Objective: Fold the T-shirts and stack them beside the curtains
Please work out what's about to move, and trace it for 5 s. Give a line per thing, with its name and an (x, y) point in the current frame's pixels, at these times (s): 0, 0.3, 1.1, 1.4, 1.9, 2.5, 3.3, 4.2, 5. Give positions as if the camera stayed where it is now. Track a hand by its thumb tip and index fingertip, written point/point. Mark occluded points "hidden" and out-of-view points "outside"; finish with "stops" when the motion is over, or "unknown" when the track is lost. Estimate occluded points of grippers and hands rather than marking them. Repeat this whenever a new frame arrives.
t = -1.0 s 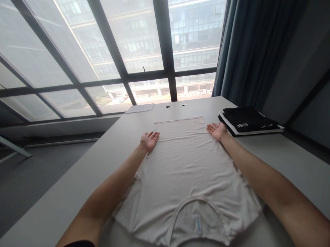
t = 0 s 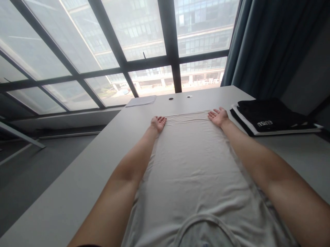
white T-shirt: (195, 173) (193, 174) (192, 173) (193, 174) (192, 173) (189, 171) (191, 177) (191, 182) (190, 183)
left hand: (160, 116)/(164, 115) (173, 114)/(177, 114) (147, 116)/(152, 114) (160, 115)/(166, 113) (159, 120)/(165, 118) (160, 161)/(159, 149) (178, 188)/(178, 166) outside/(194, 213) outside/(203, 223)
right hand: (217, 108)/(210, 108) (201, 108)/(194, 111) (221, 105)/(211, 106) (200, 108)/(191, 111) (204, 113)/(198, 115) (217, 156)/(211, 147) (227, 178)/(220, 162) (222, 222)/(206, 197) (222, 234)/(202, 205)

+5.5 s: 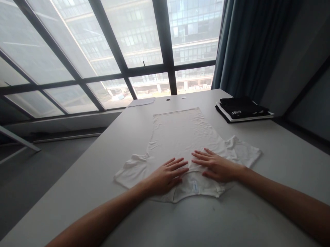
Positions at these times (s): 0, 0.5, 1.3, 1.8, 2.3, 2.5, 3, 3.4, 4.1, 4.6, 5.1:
left hand: (182, 181)/(191, 170) (183, 201)/(194, 173) (186, 177)/(196, 162) (222, 150)/(227, 144) (230, 160)/(229, 143) (228, 157)/(229, 145) (225, 144)/(227, 140) (217, 138)/(215, 131) (217, 148)/(219, 136) (225, 152)/(229, 144) (230, 161)/(237, 158)
right hand: (204, 174)/(191, 160) (208, 189)/(191, 165) (210, 149)/(202, 142) (244, 140)/(241, 137) (246, 144)/(250, 147) (248, 147)/(253, 149) (239, 135)/(241, 138) (229, 140)/(224, 141) (227, 144)/(222, 140) (232, 140)/(225, 136) (226, 139)/(224, 140)

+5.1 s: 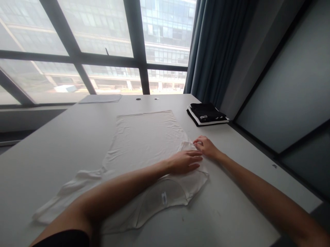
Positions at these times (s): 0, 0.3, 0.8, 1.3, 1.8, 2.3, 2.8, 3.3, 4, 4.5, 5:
left hand: (199, 166)/(204, 161) (199, 179)/(208, 172) (200, 178)/(208, 172) (191, 155)/(191, 143) (191, 155)/(192, 143) (202, 191)/(216, 175) (202, 169)/(210, 163) (194, 159)/(193, 146) (193, 158)/(192, 144) (201, 163)/(201, 151) (203, 185)/(213, 176)

